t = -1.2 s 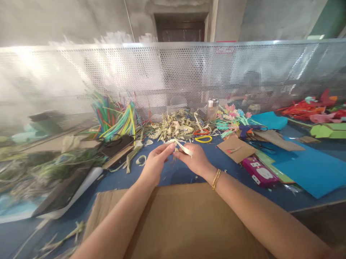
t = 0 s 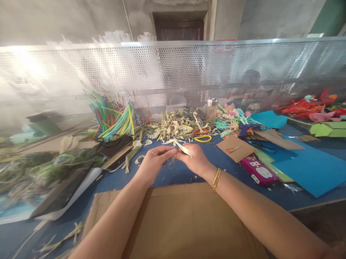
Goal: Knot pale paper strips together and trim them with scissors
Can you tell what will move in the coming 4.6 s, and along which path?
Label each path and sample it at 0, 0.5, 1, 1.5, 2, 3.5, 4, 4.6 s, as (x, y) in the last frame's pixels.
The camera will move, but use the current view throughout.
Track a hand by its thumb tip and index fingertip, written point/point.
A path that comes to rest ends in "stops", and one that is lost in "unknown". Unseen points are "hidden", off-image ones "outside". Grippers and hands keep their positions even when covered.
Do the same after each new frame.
left hand: (176, 150)/(176, 153) (174, 148)/(175, 151) (172, 145)/(171, 151) (173, 147)/(172, 146) (175, 150)/(172, 148) (171, 149)/(170, 152) (171, 151)/(172, 153) (173, 153)/(171, 158)
right hand: (173, 153)/(180, 160) (173, 153)/(179, 159) (173, 154)/(180, 160) (174, 154)/(181, 160) (174, 154)/(180, 160) (181, 142)/(180, 146) (179, 143)/(180, 146) (176, 150)/(176, 146)

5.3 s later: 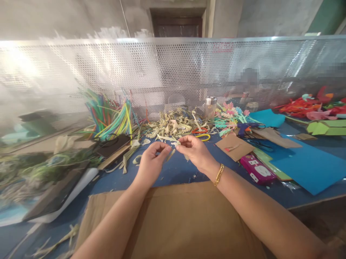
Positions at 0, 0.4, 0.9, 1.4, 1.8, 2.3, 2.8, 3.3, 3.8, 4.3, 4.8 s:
knotted pale paper strips: (176, 144) (175, 145) (176, 142) (174, 144) (174, 143) (173, 145) (173, 145) (173, 146) (173, 149) (175, 151) (174, 154)
left hand: (171, 148)/(169, 153) (170, 146)/(168, 149) (170, 146)/(170, 144) (173, 148)/(170, 149) (171, 148)/(169, 150) (173, 148)/(171, 151) (172, 147)/(169, 149) (172, 147)/(167, 149) (173, 149)/(166, 149) (174, 153)/(171, 153) (173, 148)/(169, 150)
right hand: (176, 147)/(179, 143) (175, 148)/(179, 143) (176, 145)/(183, 141) (174, 147)/(183, 146) (179, 144)/(177, 139) (172, 151)/(174, 148) (175, 147)/(176, 150) (176, 148)/(177, 151) (175, 148)/(177, 151) (174, 149)/(177, 152) (176, 148)/(174, 144)

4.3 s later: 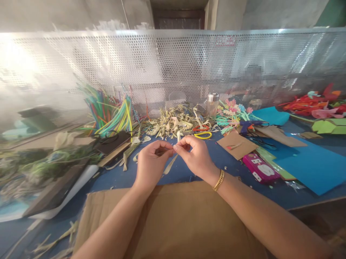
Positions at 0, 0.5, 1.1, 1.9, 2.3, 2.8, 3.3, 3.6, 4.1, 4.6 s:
right hand: (175, 147)/(178, 150) (177, 146)/(175, 141) (177, 147)/(178, 151) (177, 148)/(178, 153) (174, 150)/(176, 158) (179, 146)/(180, 150) (178, 148)/(178, 152) (176, 150)/(177, 157) (173, 151)/(174, 153) (177, 149)/(178, 155)

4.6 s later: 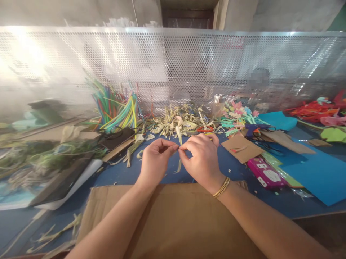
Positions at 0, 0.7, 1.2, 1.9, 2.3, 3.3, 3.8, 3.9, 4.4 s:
knotted pale paper strips: (180, 147) (180, 149) (181, 146) (181, 147) (182, 148) (185, 145) (187, 147) (187, 147) (186, 144)
left hand: (178, 147)/(174, 148) (177, 148)/(175, 150) (175, 150)/(179, 148) (175, 151)/(175, 152) (178, 153)/(176, 156) (175, 149)/(174, 149) (175, 153)/(178, 159) (175, 154)/(178, 162) (172, 143)/(174, 140)
right hand: (183, 148)/(184, 154) (183, 148)/(184, 152) (183, 147)/(184, 149) (183, 146)/(179, 147) (183, 147)/(182, 149) (192, 143)/(190, 144) (193, 142)/(191, 143) (194, 143)/(192, 143) (192, 140)/(191, 141)

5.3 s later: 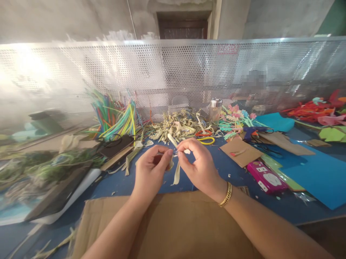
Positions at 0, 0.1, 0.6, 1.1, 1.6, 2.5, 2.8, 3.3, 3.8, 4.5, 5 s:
left hand: (173, 153)/(171, 157) (172, 152)/(169, 159) (174, 153)/(173, 158) (179, 156)/(173, 154) (178, 156)/(173, 152) (180, 160)/(178, 151) (175, 153)/(176, 155) (178, 157)/(177, 154) (178, 155)/(180, 160) (179, 158)/(178, 163) (181, 157)/(180, 157)

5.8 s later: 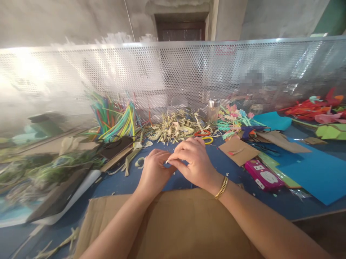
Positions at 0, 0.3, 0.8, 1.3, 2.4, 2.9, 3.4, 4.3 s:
knotted pale paper strips: (168, 162) (171, 162) (167, 150) (173, 146) (166, 147) (172, 149) stops
left hand: (176, 165)/(178, 165) (179, 168)/(178, 169) (169, 148)/(170, 150) (175, 156)/(171, 147) (168, 148)/(164, 147) (170, 151)/(170, 151) stops
right hand: (169, 161)/(170, 163) (172, 158)/(172, 163) (185, 145)/(179, 142) (181, 148)/(181, 151) (180, 151)/(178, 153) (177, 150)/(175, 151) (177, 153)/(178, 154) (174, 154)/(175, 157)

